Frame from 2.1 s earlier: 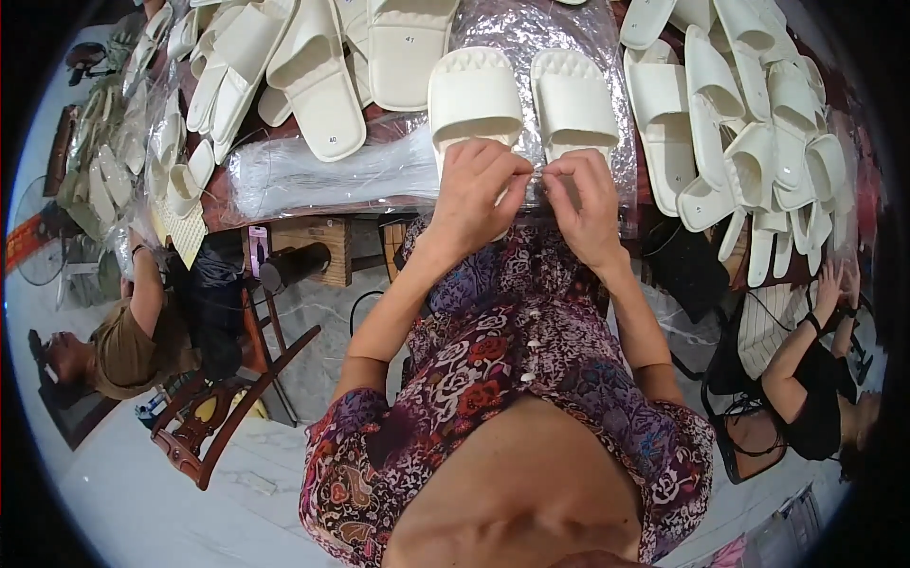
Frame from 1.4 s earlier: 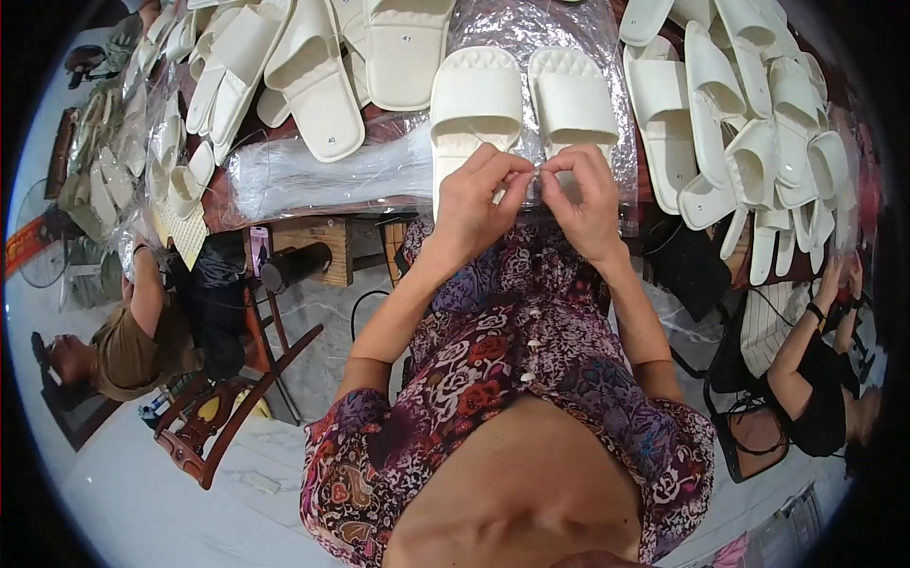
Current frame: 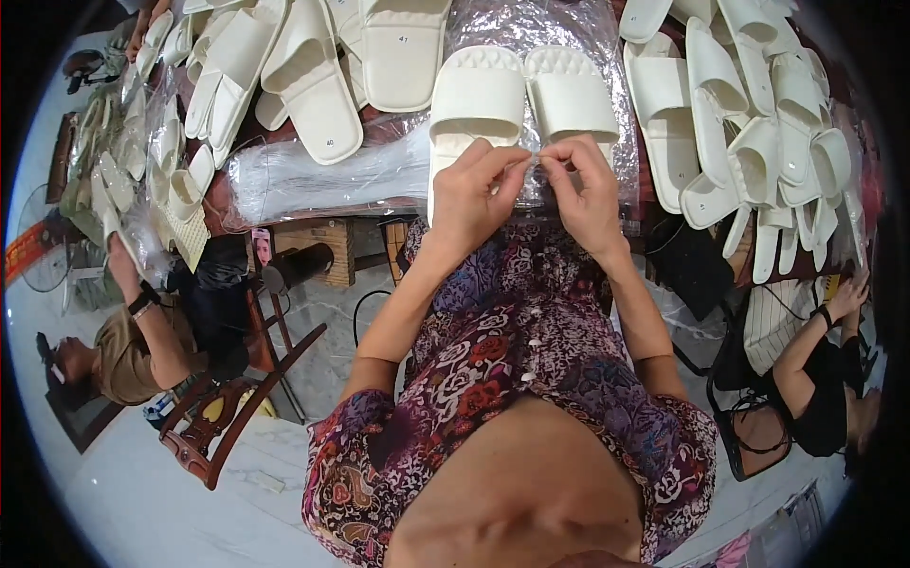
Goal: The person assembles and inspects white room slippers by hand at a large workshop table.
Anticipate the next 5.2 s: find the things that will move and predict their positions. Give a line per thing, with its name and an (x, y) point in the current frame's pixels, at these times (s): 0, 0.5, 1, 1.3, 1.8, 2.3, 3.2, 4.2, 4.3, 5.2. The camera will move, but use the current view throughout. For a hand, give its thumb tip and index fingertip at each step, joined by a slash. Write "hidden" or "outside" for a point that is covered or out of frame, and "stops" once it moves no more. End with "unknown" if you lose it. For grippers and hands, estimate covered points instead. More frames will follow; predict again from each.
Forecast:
left hand: (521, 165)/(523, 151) (520, 170)/(520, 161) (520, 172)/(523, 159) (528, 170)/(527, 160) (529, 171)/(520, 172) (525, 163)/(521, 164) stops

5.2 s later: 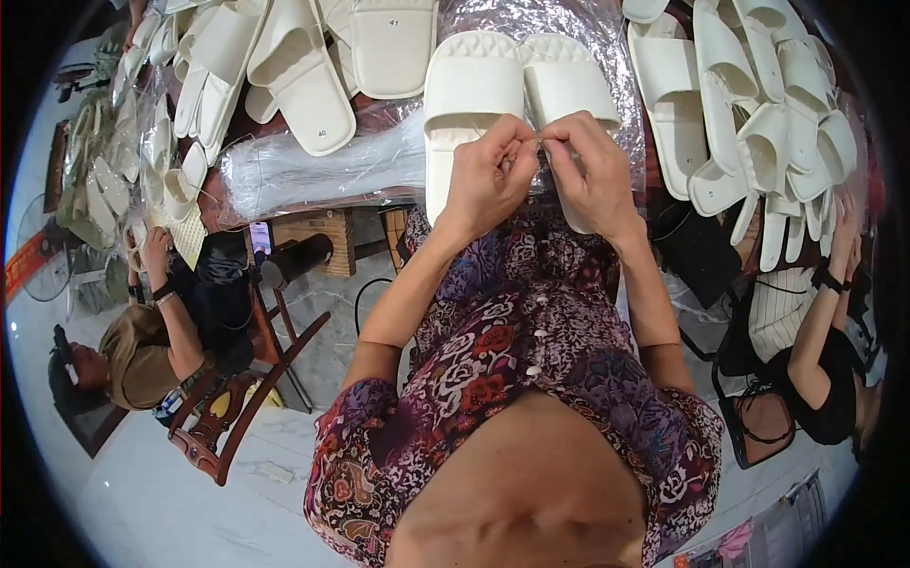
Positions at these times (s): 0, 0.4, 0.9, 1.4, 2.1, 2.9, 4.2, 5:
left hand: (531, 143)/(526, 147) (530, 140)/(533, 144) (532, 146)/(532, 143) (536, 143)/(533, 149) (537, 140)/(540, 139) (488, 174)/(498, 151) (534, 227)/(553, 189) (397, 129)/(404, 117)
right hand: (550, 142)/(550, 133) (549, 143)/(553, 135) (554, 141)/(555, 132) (544, 143)/(554, 138) (552, 142)/(553, 131) (611, 154)/(608, 148) (513, 185)/(508, 175) (512, 144)/(542, 123)

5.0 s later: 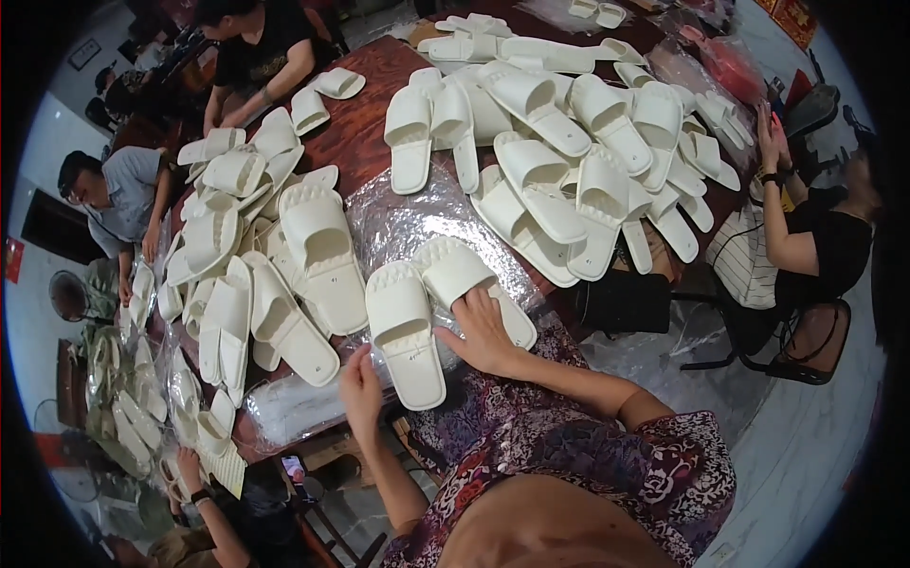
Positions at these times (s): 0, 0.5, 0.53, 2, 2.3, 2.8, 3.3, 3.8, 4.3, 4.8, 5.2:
white slipper: (404, 331) (411, 309) (412, 308) hidden hidden hidden hidden hidden hidden hidden hidden
white slipper: (471, 291) (462, 269) (461, 266) hidden hidden hidden hidden hidden hidden hidden hidden
thin clear plastic tie: hidden hidden hidden (398, 321) (383, 317) (423, 308) (470, 274) (493, 233) (462, 267) (457, 280) (455, 281)
left hand: (364, 354)/(365, 345) (394, 345)/(383, 335) (394, 346)/(383, 335) (399, 327)/(397, 325) (384, 328)/(384, 322) (433, 320)/(438, 314) (411, 367)/(418, 368) (392, 383)/(396, 385) (301, 353)/(301, 348) (223, 330)/(220, 323) (202, 246)/(186, 254)
right hand: (440, 330)/(452, 304) (436, 309)/(442, 292) (438, 306)/(442, 288) (594, 51)/(594, 45) (510, 160)/(499, 158) (428, 300)/(419, 305) (478, 233)/(468, 243) (503, 217)/(496, 225) (465, 260)/(463, 265) (461, 274)/(460, 273) (458, 277)/(459, 275)

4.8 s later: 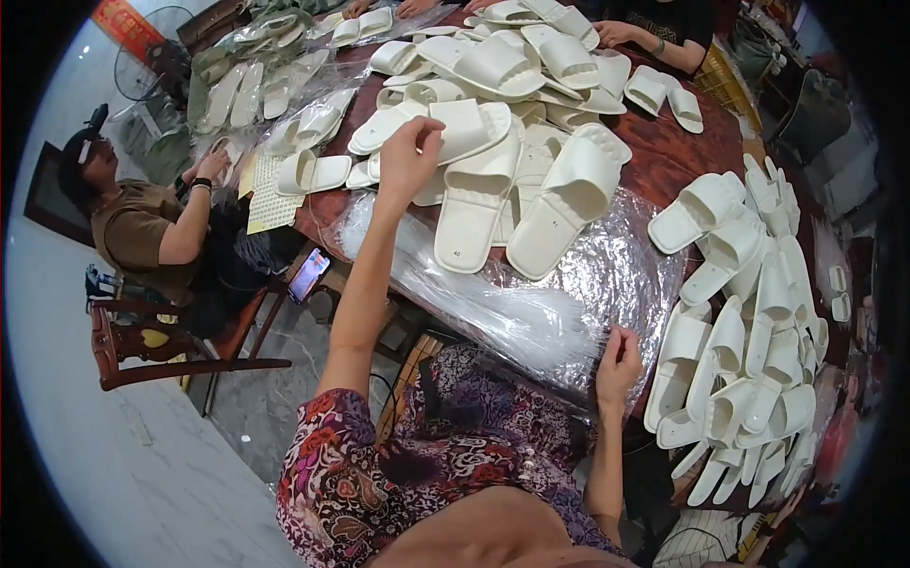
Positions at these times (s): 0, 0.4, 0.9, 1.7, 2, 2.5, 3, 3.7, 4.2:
white slipper: (479, 64) (479, 64) (511, 60) (584, 168) (572, 195) hidden hidden hidden hidden
thin clear plastic tie: (609, 331) (608, 330) (603, 330) (609, 325) (631, 336) (566, 376) (536, 380) (552, 375) (592, 381)
clear plastic bag of white ties: (486, 301) (486, 301) (486, 301) (486, 301) (486, 301) (486, 301) (486, 301) (486, 301) (507, 308)
left hand: (435, 134)/(437, 126) (485, 62)/(463, 49) (513, 45)/(501, 48) (584, 121)/(579, 109) (547, 155)/(545, 131) (540, 405)/(557, 387) (480, 362)/(476, 365) (508, 351)/(502, 340) (505, 337)/(509, 323)
right hand: (616, 332)/(614, 330) (613, 332)/(613, 330) (609, 332)/(610, 330) (614, 328)/(612, 325) (642, 340)/(629, 335) (603, 350)/(594, 336) (599, 389)/(602, 384) stops

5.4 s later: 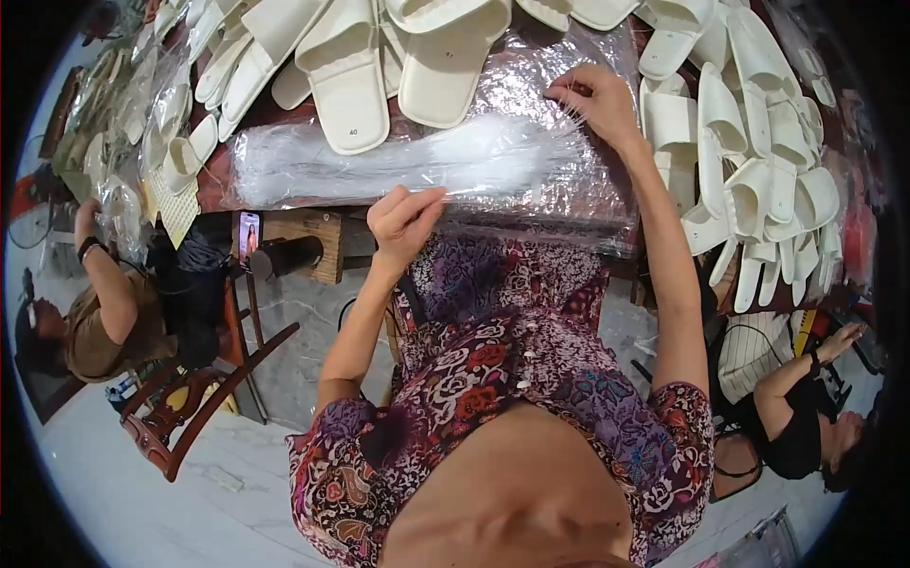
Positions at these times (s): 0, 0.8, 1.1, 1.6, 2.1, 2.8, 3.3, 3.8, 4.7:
white slipper: (438, 10) (438, 10) (438, 10) (438, 10) outside outside (549, 84) (558, 110) (552, 180)
white slipper: (545, 10) (545, 10) (545, 10) (545, 10) (545, 10) hidden hidden hidden (464, 127)
left hand: (437, 198)/(437, 187) (416, 213)/(421, 184) (405, 211)/(404, 187) outside outside (412, 13)/outside (532, 123)/(538, 73) (539, 103)/(554, 54) (486, 158)/(490, 127)
right hand: (550, 92)/(558, 87) (579, 59)/(578, 45) (624, 72)/(612, 50) (505, 1)/(515, 2) outside (657, 14)/outside (695, 76)/(668, 49) (719, 89)/(690, 41) (586, 102)/(568, 97)

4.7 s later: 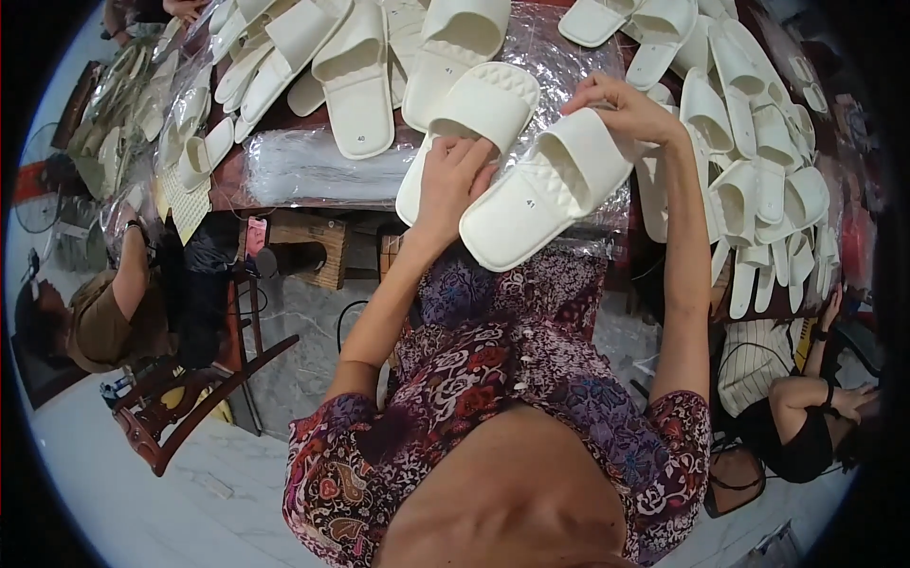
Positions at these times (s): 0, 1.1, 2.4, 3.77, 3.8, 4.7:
white slipper: (549, 187) (558, 175) (579, 159) stops
white slipper: (468, 139) (478, 152) (487, 164) stops
left hand: (488, 170)/(492, 140) (447, 154)/(424, 123) (521, 89)/(515, 73) (499, 190)/(499, 184) (501, 200)/(499, 195) (516, 200)/(524, 197)
right hand: (581, 118)/(565, 113) (583, 182)/(604, 154) (552, 197)/(564, 176) (528, 208)/(533, 193) (529, 212)/(532, 197) (539, 197)/(540, 190)

